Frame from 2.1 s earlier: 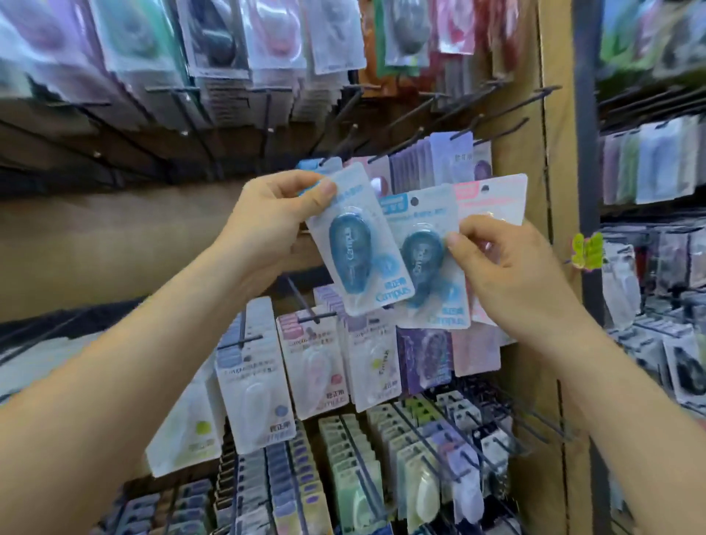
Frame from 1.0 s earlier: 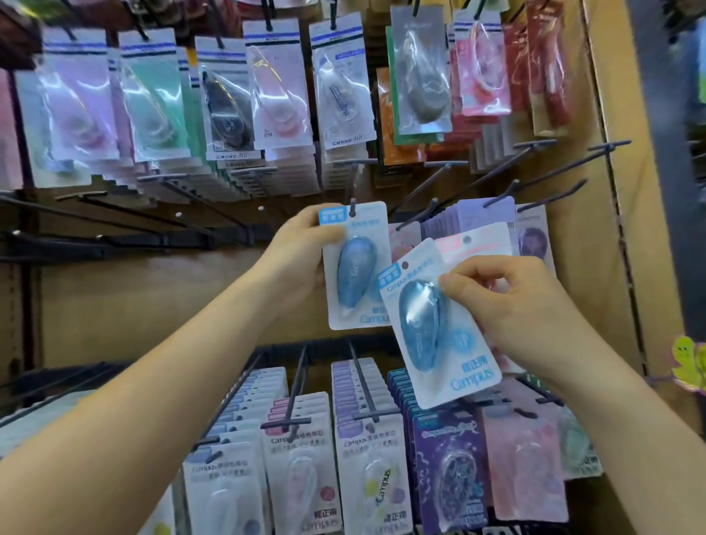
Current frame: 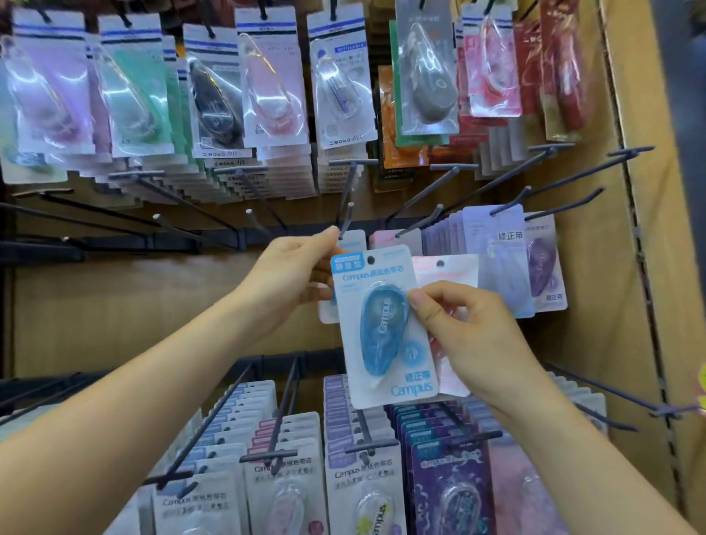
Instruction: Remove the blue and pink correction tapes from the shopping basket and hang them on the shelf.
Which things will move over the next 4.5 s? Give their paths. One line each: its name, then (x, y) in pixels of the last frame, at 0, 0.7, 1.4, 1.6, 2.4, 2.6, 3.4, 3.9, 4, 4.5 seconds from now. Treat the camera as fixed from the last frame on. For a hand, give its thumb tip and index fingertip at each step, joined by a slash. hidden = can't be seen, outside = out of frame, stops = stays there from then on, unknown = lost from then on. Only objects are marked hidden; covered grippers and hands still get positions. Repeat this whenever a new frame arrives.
blue Campus correction tape pack: (384, 325) (350, 265) (354, 278) (360, 277) (347, 276) (373, 309) stops
pink Campus correction tape pack: (447, 278) (402, 315) (393, 341) (403, 344) (434, 311) (424, 317) (441, 319) (486, 268) stops
pink Campus correction tape pack: hidden (389, 387) (389, 403) (396, 393) (439, 393) (441, 401) (442, 411) (470, 361) (473, 356) (491, 358)
left hand: (341, 231)/(352, 260) (347, 201)/(346, 204) (342, 214)/(348, 223) (340, 244)/(348, 238) (330, 257)/(321, 260) (311, 243)/(313, 238) (413, 248)/(424, 266) (437, 198)/(445, 195) (440, 197)/(449, 195) (441, 205)/(438, 209)
right hand: (409, 292)/(399, 311) (377, 291)/(372, 307) (377, 291)/(366, 312) (385, 288)/(376, 308) (413, 319)/(442, 257) (414, 340)/(417, 295) (436, 342)/(422, 291) (484, 338)/(465, 296) (484, 331)/(465, 301) (520, 300)/(485, 320)

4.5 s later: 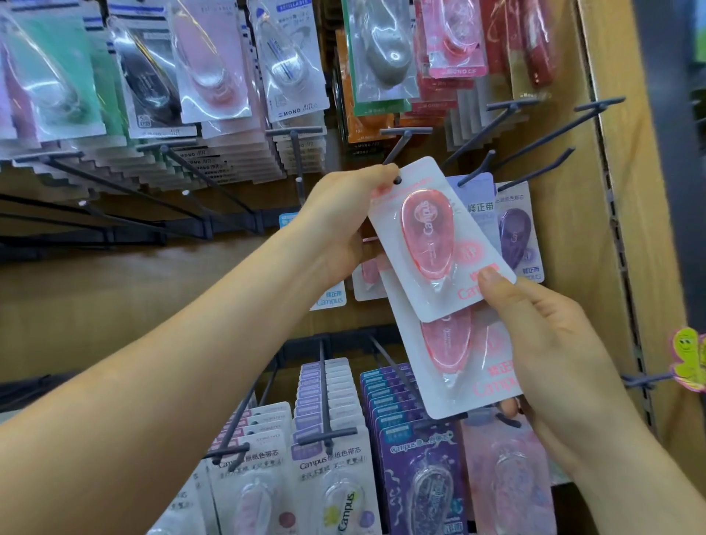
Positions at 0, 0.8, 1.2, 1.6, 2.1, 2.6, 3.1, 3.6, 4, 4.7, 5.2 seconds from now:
pink Campus correction tape pack: (434, 237) (394, 248) (382, 254) (364, 284) (364, 284) (364, 284) (364, 284) (364, 284) hidden hidden hidden
pink Campus correction tape pack: (450, 336) (480, 304) (494, 285) (473, 278) (417, 254) (407, 248) (404, 243) (401, 250) (386, 252) (379, 253) (379, 253)
left hand: (400, 176)/(400, 182) (392, 215)/(371, 195) (380, 240)/(361, 215) (356, 228)/(352, 225) (416, 181)/(417, 182) (412, 169)/(408, 164) (408, 161)/(415, 178) (373, 203)/(377, 230) (364, 230)/(359, 244) (341, 251)/(343, 249) outside
right hand: (479, 272)/(444, 296) (484, 283)/(495, 250) (511, 270)/(504, 254) (485, 281)/(484, 265) (452, 278)/(424, 293) (435, 285)/(434, 312) (427, 287)/(419, 296) (436, 272)/(437, 309) (439, 291)/(470, 339) (437, 320)/(450, 346) outside

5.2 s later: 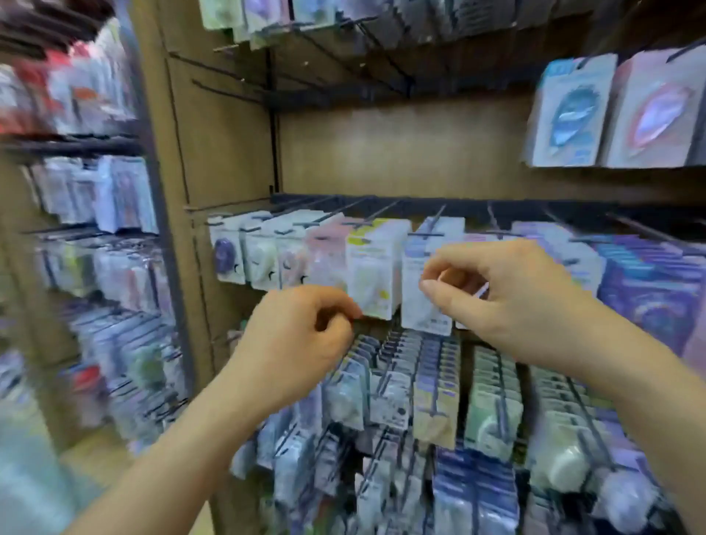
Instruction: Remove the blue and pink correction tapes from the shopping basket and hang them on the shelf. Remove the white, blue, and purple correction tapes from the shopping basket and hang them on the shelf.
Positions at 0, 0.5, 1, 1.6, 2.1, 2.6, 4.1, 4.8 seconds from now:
blue Campus correction tape pack: hidden hidden outside outside outside outside outside (87, 505)
white correction tape on lavender card: hidden hidden hidden hidden outside outside outside (121, 486)
left hand: (342, 315)/(363, 322) outside outside outside outside outside outside outside
right hand: (421, 282)/(426, 297) outside outside outside outside outside outside (105, 499)/(103, 506)

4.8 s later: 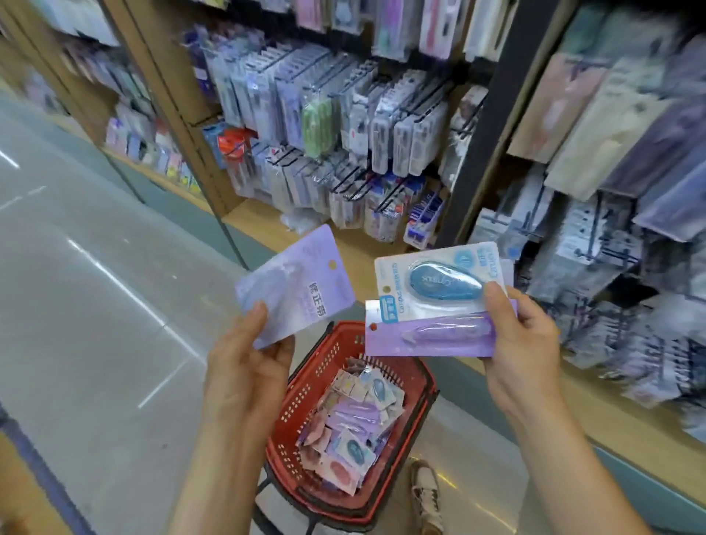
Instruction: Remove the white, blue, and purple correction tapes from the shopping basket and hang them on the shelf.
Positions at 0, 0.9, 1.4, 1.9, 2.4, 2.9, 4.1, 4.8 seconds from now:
white correction tape on lavender card: (296, 287) outside hidden hidden hidden hidden hidden hidden
slim purple correction tape pack: (432, 333) outside hidden hidden hidden hidden hidden hidden
left hand: (272, 310)/(285, 288) outside unknown

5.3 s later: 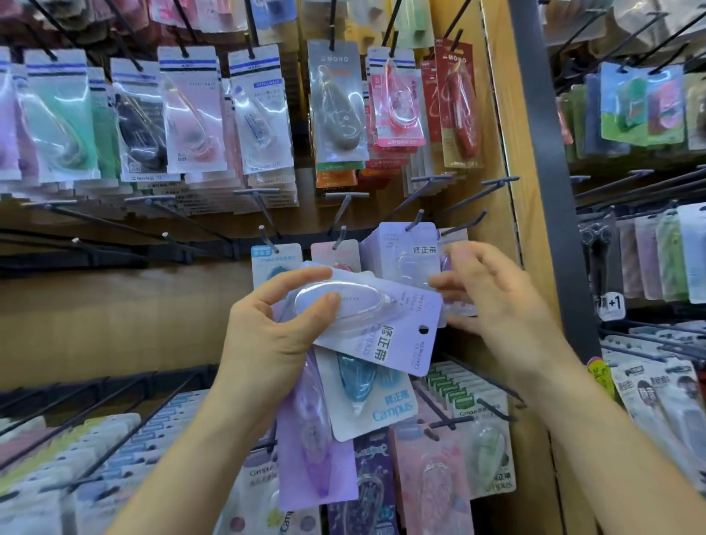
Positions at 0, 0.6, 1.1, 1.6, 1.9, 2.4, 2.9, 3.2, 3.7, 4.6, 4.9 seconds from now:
blue Campus correction tape pack: (362, 384) (393, 356) (450, 323) (511, 299) (537, 294) (543, 298) (557, 301) (531, 308) (450, 231) (268, 278) (273, 285)
white correction tape on lavender card: (362, 315) (362, 287) (338, 310) (392, 294) (418, 268) (416, 275) stops
slim purple correction tape pack: (312, 430) (365, 444) (408, 386) (469, 347) (493, 342) (502, 343) (514, 357) (498, 389) (506, 344) (341, 318) (330, 310)
left hand: (339, 299)/(335, 276) (321, 284)/(318, 284) (331, 322)/(304, 269) (392, 317)/(380, 219) (432, 285)/(407, 203) (435, 281)/(398, 216) (455, 240)/(436, 204) (496, 258)/(504, 254) (393, 185)/(416, 193) (260, 217)/(263, 217) (268, 223)/(271, 224)
right hand: (443, 242)/(432, 246) (389, 383)/(382, 325) (435, 356)/(453, 308) (490, 326)/(533, 283) (512, 323)/(564, 281) (520, 329)/(570, 286) (557, 349)/(579, 282) (529, 364)/(558, 280) (488, 372)/(506, 331) (332, 360)/(334, 331) (317, 339)/(319, 314)

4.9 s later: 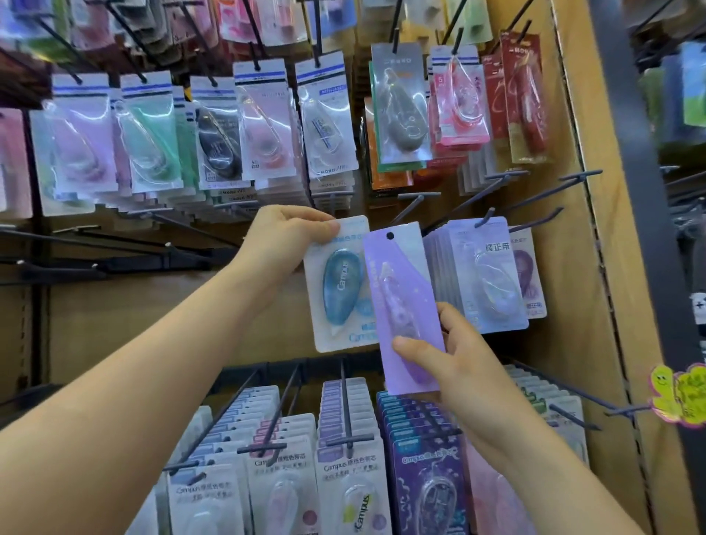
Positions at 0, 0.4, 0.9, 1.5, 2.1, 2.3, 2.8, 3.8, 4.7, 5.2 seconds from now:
slim purple correction tape pack: (404, 309) (390, 298) (400, 300) (399, 304) (277, 333) (221, 337) (217, 312) (240, 307) (248, 307) (248, 307)
left hand: (338, 224)/(341, 226) (322, 238)/(327, 235) (319, 273)/(316, 276) (301, 260)/(311, 264) (220, 272)/(229, 269) (162, 258)/(168, 257) (175, 230)/(186, 233) (188, 291)/(202, 306) (133, 345)/(153, 345) outside
right hand: (392, 337)/(393, 313) (367, 315)/(375, 290) (385, 316)/(401, 291) (408, 347)/(412, 331) (295, 370)/(290, 366) (227, 380)/(223, 401) (190, 342)/(181, 372) (208, 320)/(198, 345) (235, 334)/(242, 332) (109, 407)/(82, 424)

